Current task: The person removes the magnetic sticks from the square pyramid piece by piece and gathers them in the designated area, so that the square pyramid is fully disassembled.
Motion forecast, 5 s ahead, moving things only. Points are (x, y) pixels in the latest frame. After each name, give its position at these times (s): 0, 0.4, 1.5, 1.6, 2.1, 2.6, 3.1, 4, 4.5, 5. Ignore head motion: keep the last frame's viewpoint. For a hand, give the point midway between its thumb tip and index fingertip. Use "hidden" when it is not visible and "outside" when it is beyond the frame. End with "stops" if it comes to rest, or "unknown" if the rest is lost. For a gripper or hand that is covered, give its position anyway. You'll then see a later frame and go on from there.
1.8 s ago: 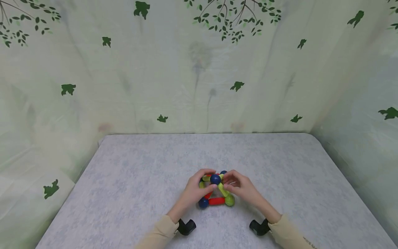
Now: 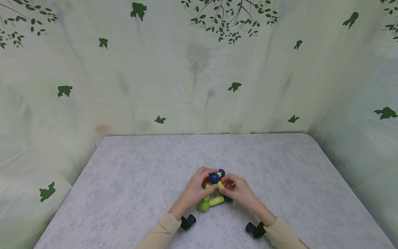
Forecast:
blue magnetic ball: (214, 178) (212, 175) (214, 178) (215, 178) (215, 181) (216, 184) (216, 178) (204, 152) stops
lime green magnetic stick: (206, 193) (204, 194) (204, 183) (204, 183) (205, 183) stops
lime green magnetic stick: (221, 187) (218, 190) (206, 198) stops
lime green magnetic stick: (219, 174) (219, 176) (221, 186) (222, 187) (222, 194) (223, 197) stops
red magnetic stick: (206, 180) (204, 177) (207, 178) (208, 178) (221, 179) (223, 182) (222, 186) stops
green magnetic ball: (204, 206) (200, 204) hidden hidden hidden hidden hidden (201, 184) stops
lime green magnetic stick: (216, 201) (213, 202) hidden hidden (202, 199) stops
blue magnetic ball: (228, 199) (226, 202) (204, 208) (204, 208) (202, 209) stops
red magnetic stick: hidden hidden (217, 201) (217, 202) (215, 206) (215, 209) stops
blue magnetic ball: (221, 173) (222, 176) (227, 197) (227, 199) (229, 203) (229, 208) (229, 211) stops
blue magnetic ball: hidden hidden hidden hidden (222, 176) (226, 182) stops
left hand: (212, 178) (210, 174) (213, 178) (213, 179) (212, 180) (213, 183) (212, 177) (200, 151) (201, 149) (197, 165)

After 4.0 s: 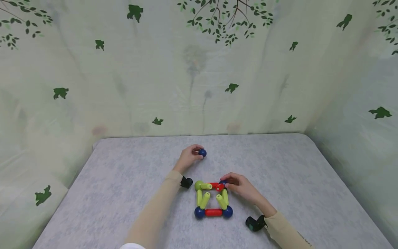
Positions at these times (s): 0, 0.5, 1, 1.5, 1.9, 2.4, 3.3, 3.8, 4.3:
lime green magnetic stick: (206, 186) (206, 186) (206, 186) (205, 186) (205, 180) (178, 166) (167, 159) stops
left hand: (198, 152) (198, 150) (195, 167) (201, 187) (201, 180) (175, 166) (162, 157) (181, 179) (202, 200)

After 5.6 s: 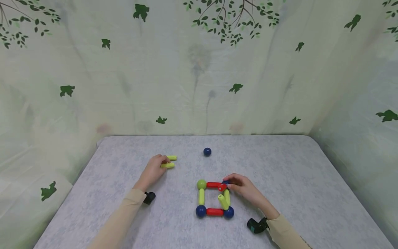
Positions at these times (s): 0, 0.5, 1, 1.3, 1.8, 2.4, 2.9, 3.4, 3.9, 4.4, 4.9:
lime green magnetic stick: (223, 202) (223, 202) (223, 202) (223, 202) (217, 207) (217, 207) (215, 207) (216, 208) (217, 204) (217, 207) (204, 195)
left hand: (162, 166) (163, 162) (190, 180) (213, 198) (209, 208) (207, 209) (207, 208) (210, 211) (211, 207) (211, 209) (198, 196)

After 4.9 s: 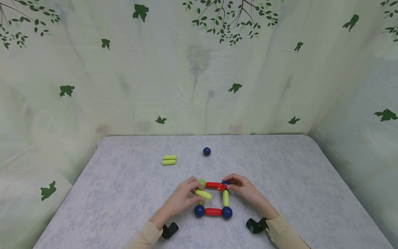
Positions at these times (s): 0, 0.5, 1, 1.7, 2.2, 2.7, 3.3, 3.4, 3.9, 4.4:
lime green magnetic stick: (203, 194) (170, 168) stops
red magnetic stick: (221, 187) (221, 187) (221, 187) (219, 186) (188, 174) (168, 171) stops
left hand: (198, 195) (165, 168) (168, 164) (213, 188) (179, 174) (158, 171) (178, 173) (187, 179) (197, 188) (197, 176)

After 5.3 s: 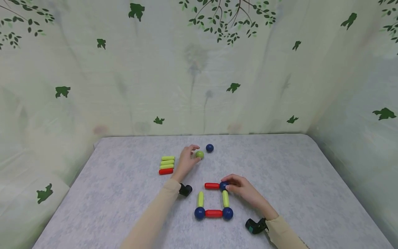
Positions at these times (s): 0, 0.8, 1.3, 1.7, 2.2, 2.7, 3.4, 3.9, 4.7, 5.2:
red magnetic stick: (212, 186) (212, 187) (203, 181) (173, 176) (166, 175) stops
lime green magnetic stick: (201, 199) (201, 199) (201, 199) (201, 199) (201, 199) (201, 199) (194, 192) (168, 180) stops
left hand: (195, 154) (207, 187) (196, 181) (167, 177) (159, 174) (197, 195) (187, 191) (159, 180) (197, 216) (200, 213)

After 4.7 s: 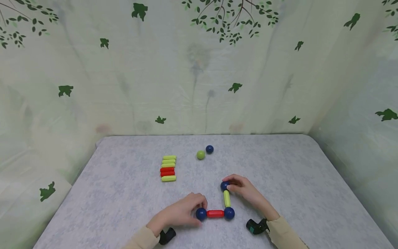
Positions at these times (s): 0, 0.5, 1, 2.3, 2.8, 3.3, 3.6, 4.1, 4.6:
blue magnetic ball: (201, 214) (201, 209) (205, 170) (208, 162) stops
red magnetic stick: (215, 214) (215, 214) (215, 214) (216, 214) (209, 202) (170, 185) stops
blue magnetic ball: (229, 214) (229, 214) (229, 214) (229, 214) (229, 214) (229, 214) (226, 214) (208, 200) (206, 194)
lime green magnetic stick: (227, 199) (227, 199) (227, 199) (227, 199) (227, 199) (227, 199) (226, 199) (220, 195) (219, 194)
left hand: (199, 216) (202, 213) (203, 170) (214, 214) (204, 203) (164, 185) (164, 183) (203, 202) (204, 195)

